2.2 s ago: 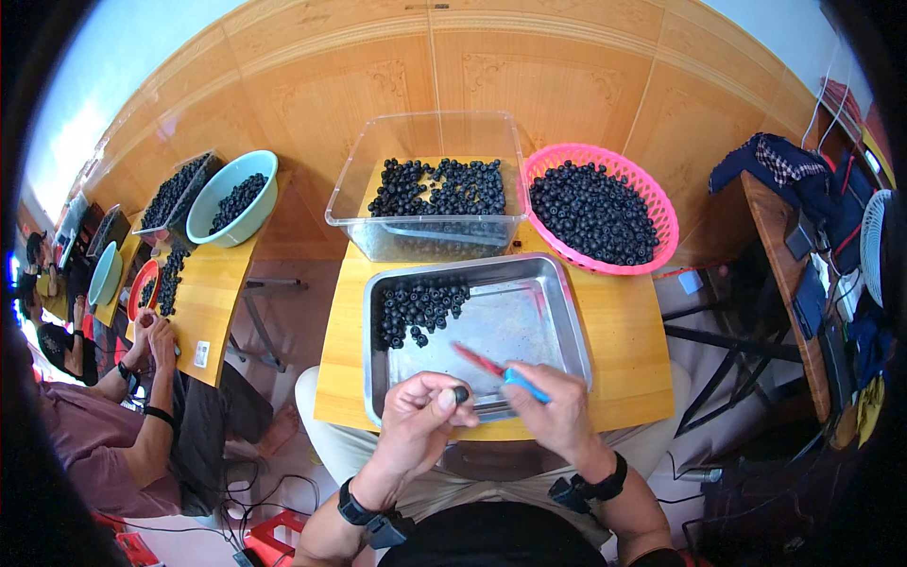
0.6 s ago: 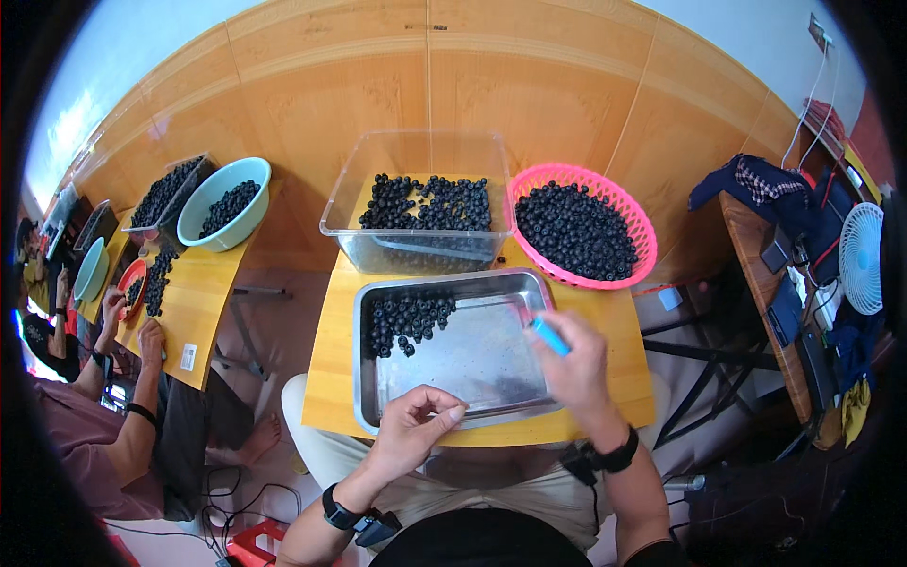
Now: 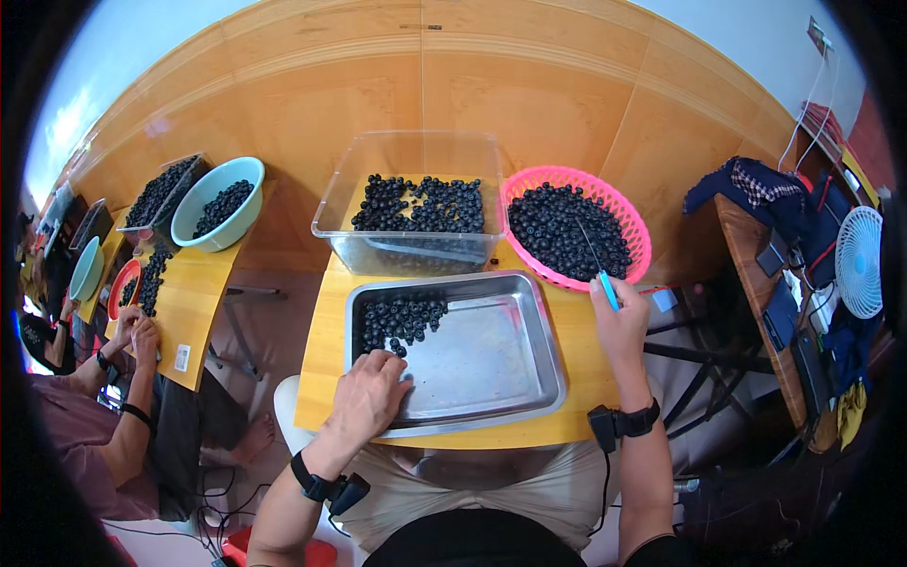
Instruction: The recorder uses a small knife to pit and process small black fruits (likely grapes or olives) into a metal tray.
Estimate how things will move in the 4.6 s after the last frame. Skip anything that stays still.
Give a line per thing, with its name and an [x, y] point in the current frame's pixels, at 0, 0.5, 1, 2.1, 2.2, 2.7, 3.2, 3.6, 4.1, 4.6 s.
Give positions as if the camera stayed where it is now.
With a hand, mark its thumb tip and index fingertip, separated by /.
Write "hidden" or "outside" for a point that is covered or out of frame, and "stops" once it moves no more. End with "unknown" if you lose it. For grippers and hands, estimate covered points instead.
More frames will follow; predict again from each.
small knife with blue handle: [602, 275] [611, 286] [588, 289] [582, 304] [578, 298] [571, 301] [580, 321] [594, 311] [581, 308] [583, 304]
pink basket of black fruit: [574, 230] [576, 230] [579, 232] [584, 248] [590, 248] [586, 252] stops
small black fruit: hidden hidden hidden hidden hidden hidden [421, 365] [424, 383] stops
left hand: [406, 384]/[402, 369] [405, 384]/[402, 366] [407, 386]/[402, 367] [402, 383]/[395, 368] [405, 380]/[397, 365] [402, 360]/[398, 352] [420, 374]/[421, 360] [427, 391]/[424, 380] [427, 393]/[426, 379] [415, 393]/[418, 378]
right hand: [597, 283]/[601, 279] [615, 294]/[618, 282] [592, 302]/[595, 289] [587, 317]/[592, 300] [583, 314]/[587, 297] [575, 314]/[581, 299] [581, 329]/[589, 308] [593, 320]/[600, 303] [579, 318]/[585, 303] [581, 314]/[588, 299]

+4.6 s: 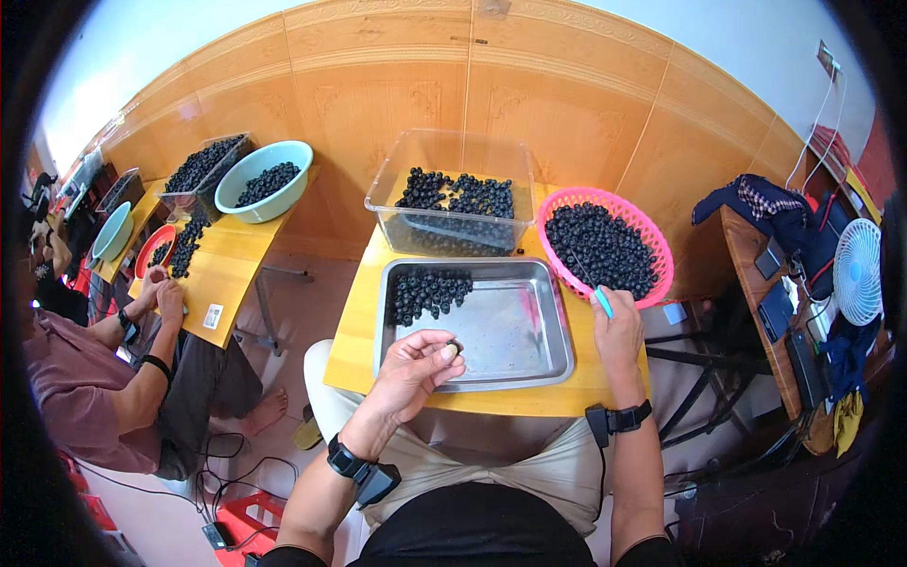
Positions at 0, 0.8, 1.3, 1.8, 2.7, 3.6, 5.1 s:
small knife with blue handle: [598, 292] [493, 361] [486, 366] [483, 370] [498, 363] [582, 303] [499, 355]
right hand: [596, 301]/[602, 289] [497, 371]/[499, 352] [487, 378]/[491, 355] [487, 378]/[492, 355] [496, 377]/[500, 355] [577, 314]/[585, 293] [499, 365]/[503, 350]

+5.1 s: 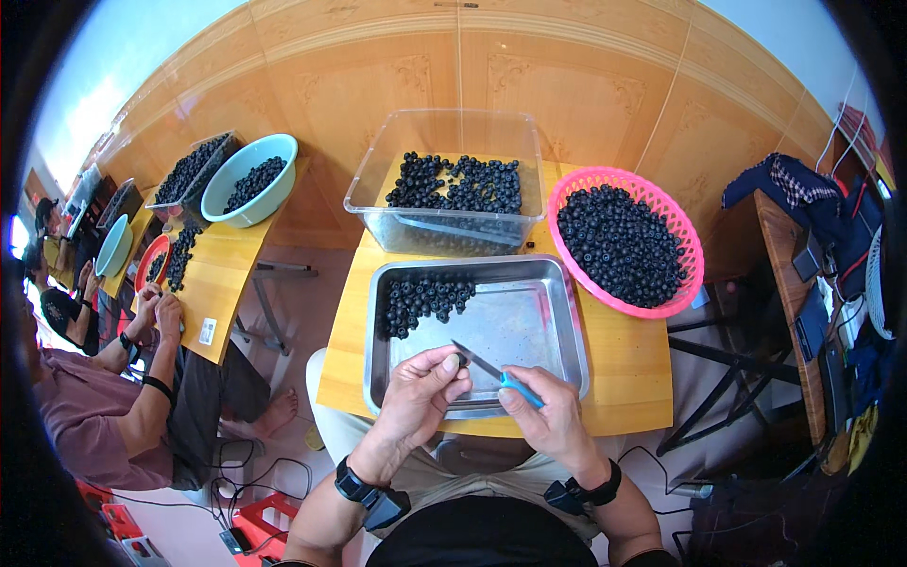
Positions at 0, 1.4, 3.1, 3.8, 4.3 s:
small knife with blue handle: [503, 378] [488, 397] [576, 349] [540, 370] [518, 377]
small black fruit: [461, 360] [447, 393] hidden hidden hidden
left hand: [448, 360]/[458, 349] [434, 389]/[442, 386] [446, 331]/[443, 324] [465, 353]/[464, 342] [454, 358]/[460, 346]
right hand: [502, 392]/[508, 371] [493, 409]/[494, 384] [578, 355]/[586, 336] [536, 382]/[540, 366] [511, 391]/[519, 374]

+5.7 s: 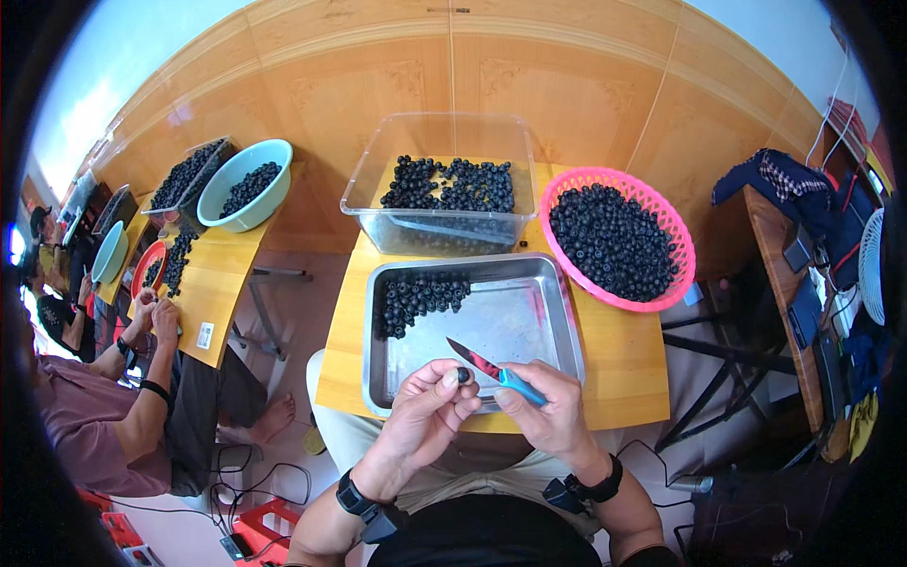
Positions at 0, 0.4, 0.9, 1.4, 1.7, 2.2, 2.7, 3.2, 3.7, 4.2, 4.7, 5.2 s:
small knife with blue handle: [502, 374] [492, 395] [530, 362] [605, 317] [589, 345] [564, 365] [565, 381] [552, 386] [514, 410] [490, 430] [517, 404] [486, 425]
small black fruit: hidden hidden hidden hidden hidden hidden hidden [449, 358] [461, 384] [457, 407] [450, 436] [464, 428]
left hand: [448, 377]/[460, 369] [473, 399]/[483, 388] [490, 382]/[490, 371] [454, 320]/[455, 311] [453, 321]/[453, 312] [457, 324]/[455, 317] [456, 335]/[465, 322] [443, 360]/[445, 349] [445, 386]/[455, 374] [440, 408]/[450, 399] [435, 434]/[447, 425] [448, 428]/[457, 420]
right hand: [495, 394]/[501, 367] [487, 409]/[481, 386] [530, 376]/[537, 356] [604, 328]/[617, 302] [588, 351]/[598, 330] [564, 375]/[570, 355] [560, 389]/[565, 375] [548, 397]/[554, 383] [516, 426]/[520, 401] [490, 447]/[500, 419] [512, 426]/[519, 402] [479, 443]/[482, 414]

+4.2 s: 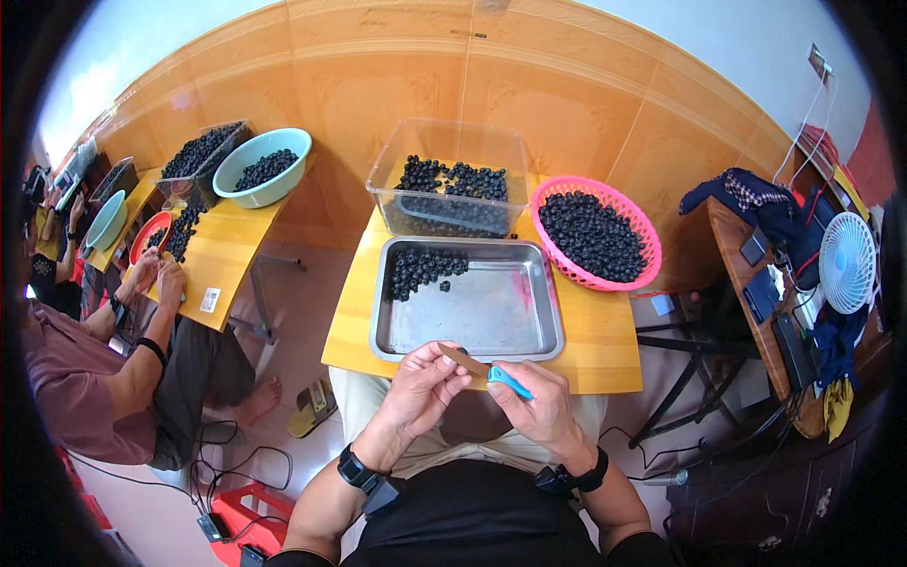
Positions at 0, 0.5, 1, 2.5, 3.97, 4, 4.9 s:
small knife with blue handle: [490, 373] [513, 351] [489, 362] [627, 282] [604, 290] [604, 290] [582, 285]
small black fruit: [462, 353] [458, 373] [468, 370] hidden hidden hidden hidden
left hand: [448, 353]/[456, 346] [445, 370]/[455, 363] [455, 369]/[463, 362] [355, 407]/[366, 408] [357, 414]/[373, 415] [357, 415]/[373, 416] [361, 421]/[373, 425]
right hand: [491, 386]/[498, 365] [509, 370]/[514, 352] [483, 377]/[485, 355] [624, 290]/[625, 288] [606, 297]/[609, 282] [605, 298]/[607, 283] [588, 294]/[590, 278]

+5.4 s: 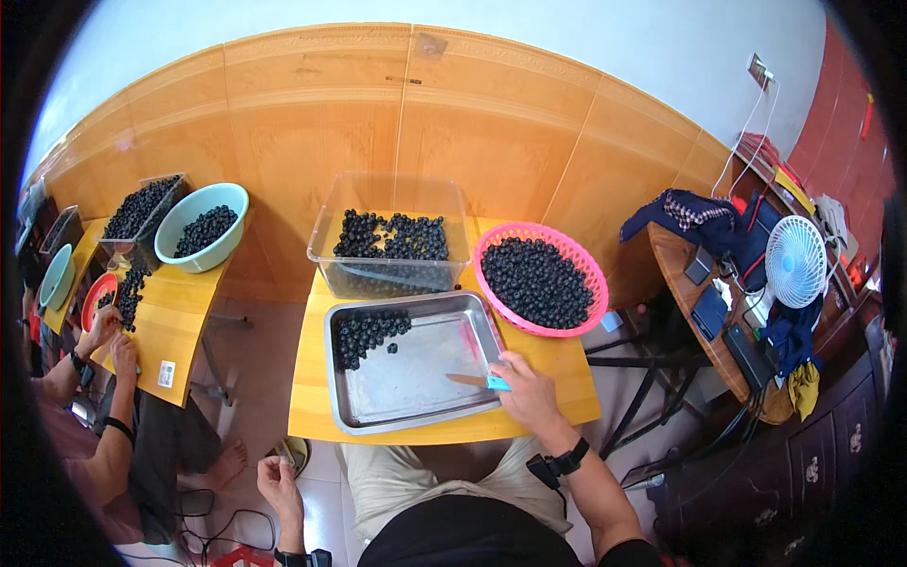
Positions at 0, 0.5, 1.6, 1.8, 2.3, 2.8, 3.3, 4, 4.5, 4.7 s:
small knife with blue handle: [488, 381] [499, 404] [489, 411] [499, 401] [474, 391] [458, 400] [463, 408] [470, 391] [459, 413] [467, 407]
small black fruit: [393, 349] [393, 349] [407, 365] [410, 368] [421, 379] [426, 385] [431, 397] [429, 406] [433, 415] [438, 414]
left hand: [284, 458]/[285, 462] [347, 406]/[342, 401] [403, 364]/[406, 354] [408, 375]/[410, 365] [413, 384]/[416, 373] [414, 390]/[418, 382] [418, 403]/[422, 394] [417, 409]/[422, 404] [419, 414]/[425, 405] [425, 417]/[431, 409]
right hand: [501, 382]/[497, 366] [501, 407]/[499, 397] [495, 416]/[491, 403] [499, 408]/[497, 394] [474, 402]/[473, 383] [463, 410]/[461, 392] [466, 420]/[467, 397] [475, 402]/[471, 386] [466, 422]/[462, 403] [470, 420]/[468, 400]

